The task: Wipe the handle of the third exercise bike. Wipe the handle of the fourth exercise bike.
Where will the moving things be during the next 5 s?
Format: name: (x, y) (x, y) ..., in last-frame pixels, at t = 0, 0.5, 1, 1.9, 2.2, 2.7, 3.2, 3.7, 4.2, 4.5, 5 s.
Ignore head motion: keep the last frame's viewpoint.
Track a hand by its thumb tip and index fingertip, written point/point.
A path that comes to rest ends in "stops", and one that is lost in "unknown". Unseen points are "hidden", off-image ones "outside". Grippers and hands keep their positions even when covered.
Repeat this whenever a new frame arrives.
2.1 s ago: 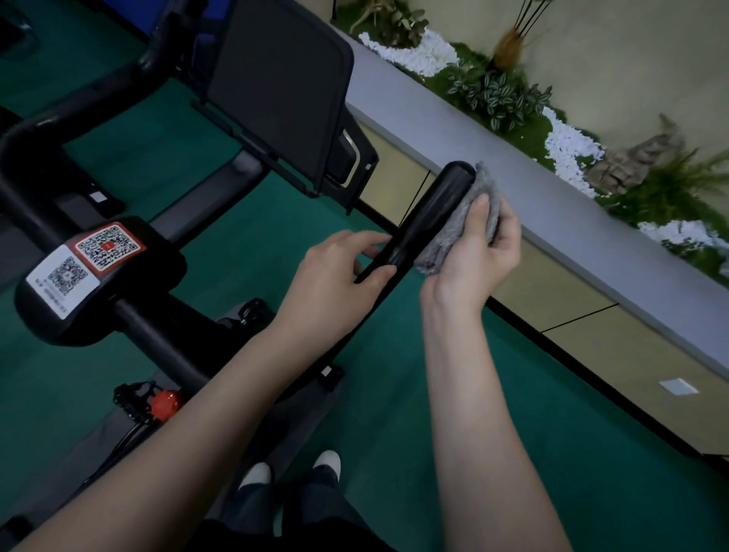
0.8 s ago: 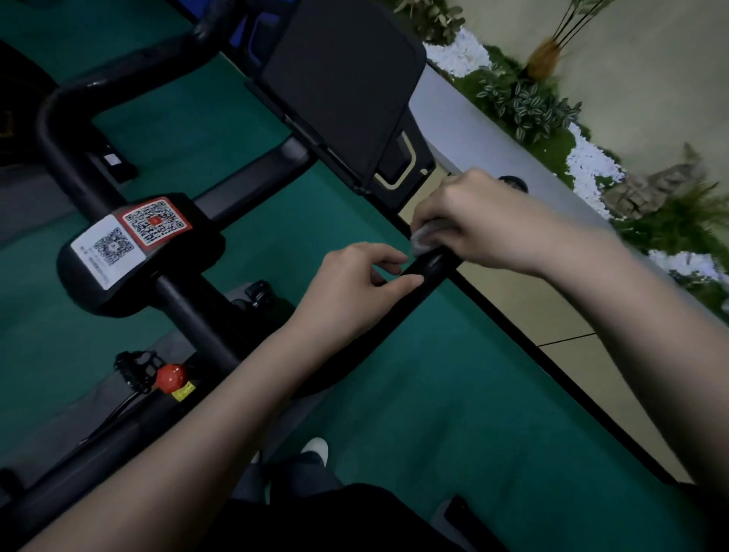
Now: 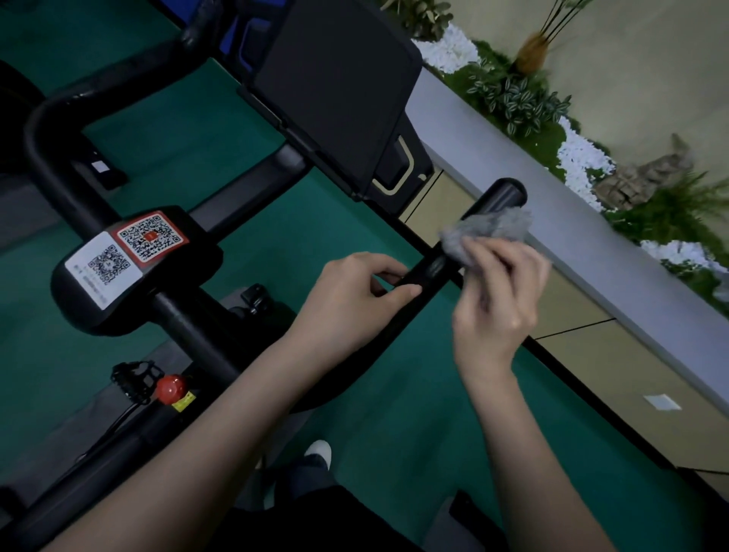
gray cleaning cloth: (484, 233) (486, 254) (445, 301) (472, 383) (498, 452) outside outside outside (688, 377) (657, 299) (639, 217)
left hand: (419, 286)/(414, 277) (431, 289)/(428, 262) (431, 289)/(426, 260) (430, 306)/(424, 273) (472, 360)/(472, 327) (527, 464)/(522, 418) (559, 544)/(547, 481) (582, 464)/(567, 418) (566, 334)/(544, 310) (546, 287)/(520, 271) (549, 221)/(524, 211)
right hand: (485, 258)/(476, 241) (507, 221)/(499, 212) (447, 268)/(444, 243) (477, 364)/(474, 355) (505, 438)/(501, 423) outside/(614, 541) outside outside (693, 375)/(691, 364) (660, 295)/(655, 287) (639, 209)/(633, 204)

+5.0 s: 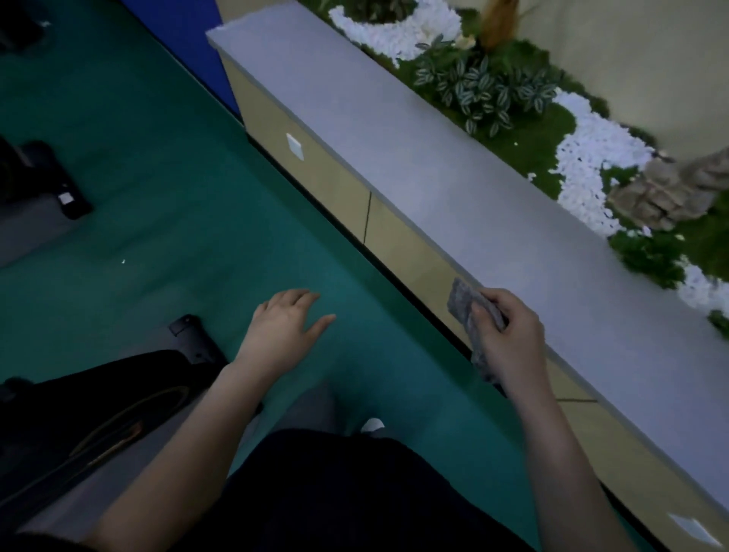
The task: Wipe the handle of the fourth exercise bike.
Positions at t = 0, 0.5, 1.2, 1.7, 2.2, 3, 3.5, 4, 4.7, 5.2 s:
gray cleaning cloth: (472, 319) (337, 163) (216, 49) outside outside outside outside outside outside outside
left hand: (330, 314)/(316, 290) (259, 205)/(248, 203) (181, 128)/(161, 131) (130, 84)/(107, 94) outside outside outside outside outside outside
right hand: (475, 305)/(466, 293) (338, 152)/(328, 147) (213, 44)/(201, 38) outside outside outside outside outside outside outside

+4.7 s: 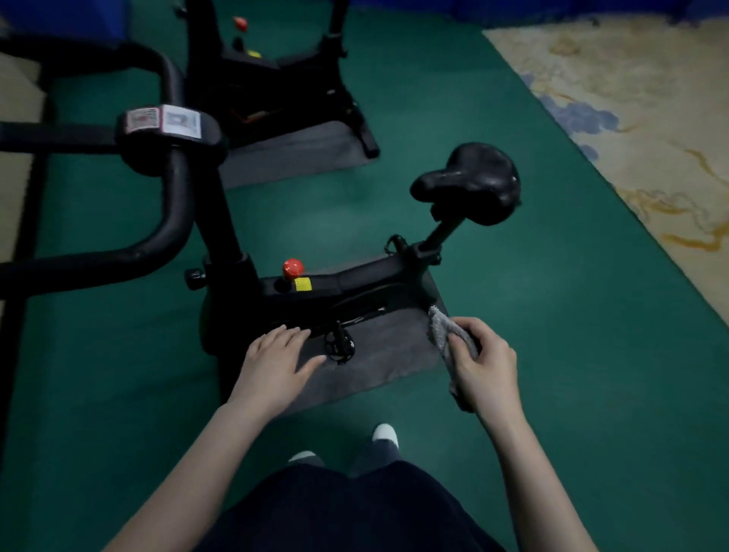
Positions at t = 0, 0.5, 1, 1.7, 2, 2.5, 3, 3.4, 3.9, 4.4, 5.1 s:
gray cleaning cloth: (447, 339) (393, 289) (308, 237) outside outside outside outside outside outside outside outside
left hand: (324, 352)/(307, 322) (288, 367)/(255, 348) (201, 369)/(164, 360) outside outside outside outside outside outside outside outside
right hand: (452, 336)/(440, 328) (398, 286)/(386, 282) (312, 233)/(295, 231) outside outside outside outside outside outside outside outside

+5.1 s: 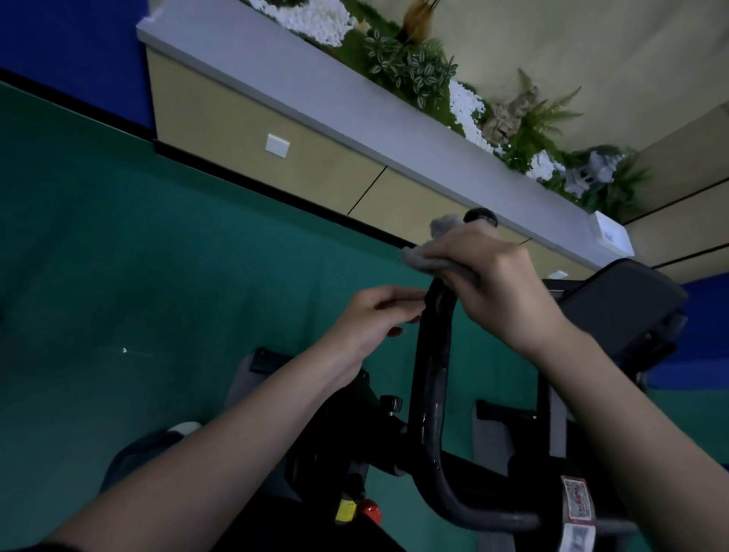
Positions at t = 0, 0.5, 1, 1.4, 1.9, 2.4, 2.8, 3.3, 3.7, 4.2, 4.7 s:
gray cleaning cloth: (439, 250) (445, 274) (512, 238) (479, 269) (467, 281) (452, 302) (449, 338) (454, 345) (450, 322) (451, 331) (448, 335)
left hand: (422, 302)/(431, 294) (422, 309)/(431, 297) (424, 307)/(431, 298) (424, 307)/(437, 302) (428, 305)/(436, 299) (425, 302)/(433, 299) (467, 250)/(474, 236) (487, 253)/(478, 255) (488, 258)/(483, 261) (491, 253)/(481, 256) (492, 252)/(473, 255)
right hand: (434, 261)/(421, 255) (452, 290)/(438, 278) (531, 233)/(526, 215) (495, 249)/(476, 248) (484, 252)/(469, 241) (471, 276)/(452, 264) (468, 311)/(445, 312) (464, 322)/(466, 315) (446, 316)/(449, 311) (445, 323)/(449, 321) (449, 333)/(452, 332)

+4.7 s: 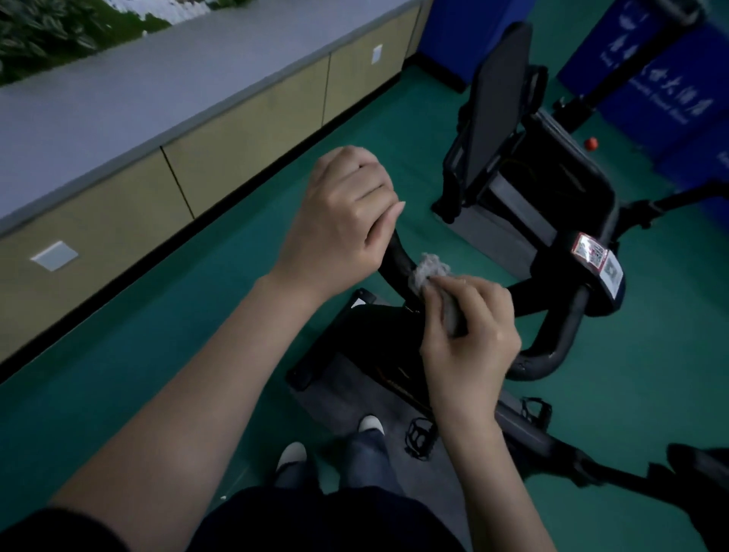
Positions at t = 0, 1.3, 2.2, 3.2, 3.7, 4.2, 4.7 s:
gray cleaning cloth: (435, 287) (465, 304) (471, 308) (440, 311) (376, 329) (375, 328) (379, 348)
left hand: (388, 192)/(376, 209) (415, 218)/(389, 231) (412, 219)/(387, 232) (404, 230)/(387, 237) (403, 232)/(389, 236) (399, 233)/(389, 236) (433, 286)/(438, 270)
right hand: (434, 285)/(434, 281) (424, 268)/(422, 285) (472, 309)/(479, 308) (431, 323)/(446, 320) (407, 321)/(405, 311) (403, 312)/(401, 306) (401, 310)/(404, 304)

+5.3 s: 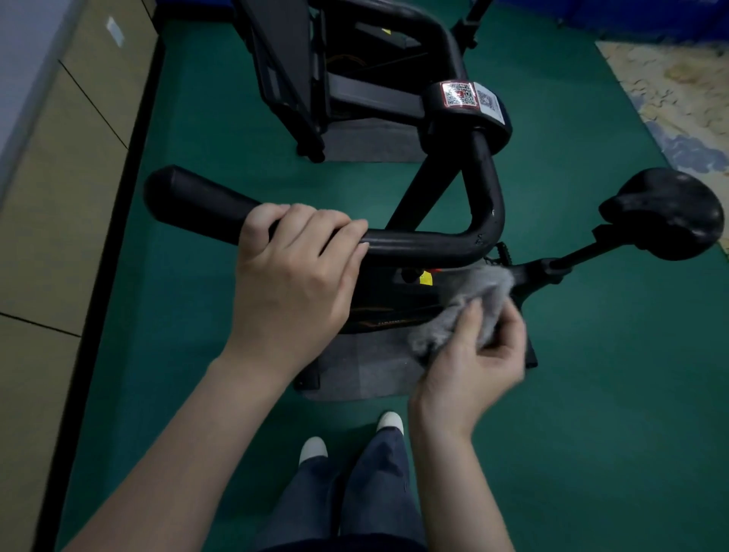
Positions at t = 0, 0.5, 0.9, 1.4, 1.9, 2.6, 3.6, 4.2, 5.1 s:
gray cleaning cloth: (461, 305) (444, 273) (469, 237) (431, 229) (499, 227) (461, 293) (490, 265) (498, 184) (483, 144)
left hand: (353, 230)/(354, 220) (351, 230)/(352, 220) (376, 227)/(367, 219) (380, 227)/(377, 226) (423, 236)/(407, 226) (421, 231)/(402, 225) (424, 229)/(403, 226) (420, 220)/(402, 228) (457, 222)/(436, 232)
right hand: (473, 306)/(484, 293) (438, 272)/(452, 254) (465, 251)/(470, 234) (443, 258)/(432, 232) (504, 237)/(506, 220) (473, 270)/(459, 255) (495, 255)/(494, 236) (508, 195)/(495, 172) (491, 145)/(475, 139)

